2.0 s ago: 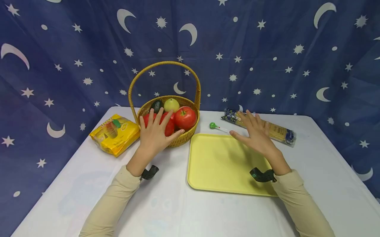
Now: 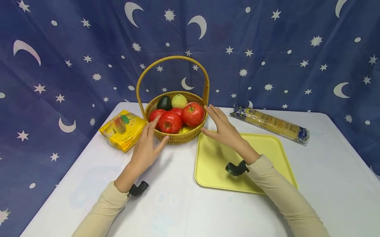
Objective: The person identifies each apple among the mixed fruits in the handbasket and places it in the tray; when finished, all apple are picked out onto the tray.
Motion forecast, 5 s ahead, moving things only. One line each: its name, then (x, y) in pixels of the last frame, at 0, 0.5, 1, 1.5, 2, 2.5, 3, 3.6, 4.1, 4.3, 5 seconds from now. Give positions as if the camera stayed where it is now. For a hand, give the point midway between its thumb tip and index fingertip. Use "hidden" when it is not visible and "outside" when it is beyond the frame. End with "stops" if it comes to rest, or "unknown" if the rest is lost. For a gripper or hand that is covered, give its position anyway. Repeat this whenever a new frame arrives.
right hand: (203, 118) (197, 115) (194, 116) (193, 115) (189, 115) (190, 115) (190, 114) (190, 114) (192, 112) stops

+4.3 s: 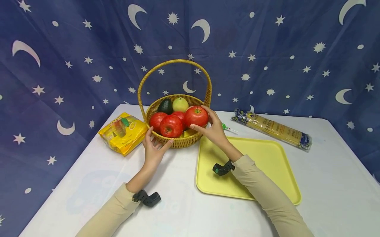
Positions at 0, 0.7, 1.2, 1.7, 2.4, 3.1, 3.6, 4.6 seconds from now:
red apple: (197, 117) (196, 118) (198, 118) (199, 120) (205, 122) (212, 126) (213, 128) (215, 133)
right hand: (196, 115) (195, 116) (197, 116) (200, 118) (206, 120) (212, 123) (214, 126) (216, 131)

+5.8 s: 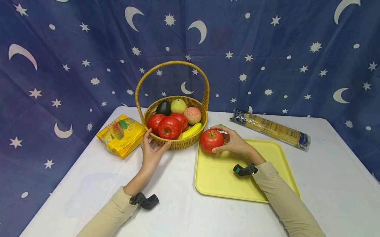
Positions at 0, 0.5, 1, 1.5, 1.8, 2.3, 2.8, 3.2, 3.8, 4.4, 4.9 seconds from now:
right hand: (211, 139) (211, 140) (211, 139) (211, 138) (211, 137) (211, 133) (208, 132) (202, 132) (190, 130) (178, 130) (174, 128)

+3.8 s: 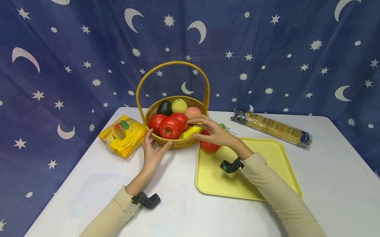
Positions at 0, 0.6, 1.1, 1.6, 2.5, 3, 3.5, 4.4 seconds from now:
right hand: (191, 130) (179, 130) (175, 128) (173, 124) (170, 128) (172, 126) (173, 127) (175, 125)

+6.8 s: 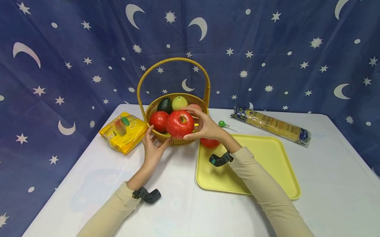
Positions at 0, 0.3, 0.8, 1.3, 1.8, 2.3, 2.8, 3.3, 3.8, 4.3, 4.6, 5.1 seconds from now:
red apple: (180, 124) (182, 126) (190, 128) (199, 126) (206, 123) (215, 121) (222, 119) (226, 120) (234, 119) (236, 122) (237, 124) (237, 129)
right hand: (181, 123) (184, 126) (191, 126) (200, 124) (208, 121) (217, 119) (223, 117) (228, 118) (236, 118) (238, 121) (239, 123) (238, 128)

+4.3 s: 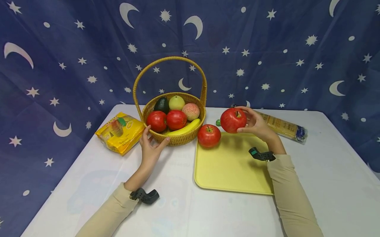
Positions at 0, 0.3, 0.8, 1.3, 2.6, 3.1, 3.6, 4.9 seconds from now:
red apple: (233, 120) (234, 123) (234, 128) (234, 132) (233, 138) stops
right hand: (235, 120) (236, 122) (235, 126) (235, 130) (235, 135) (234, 135) (234, 132) (232, 123)

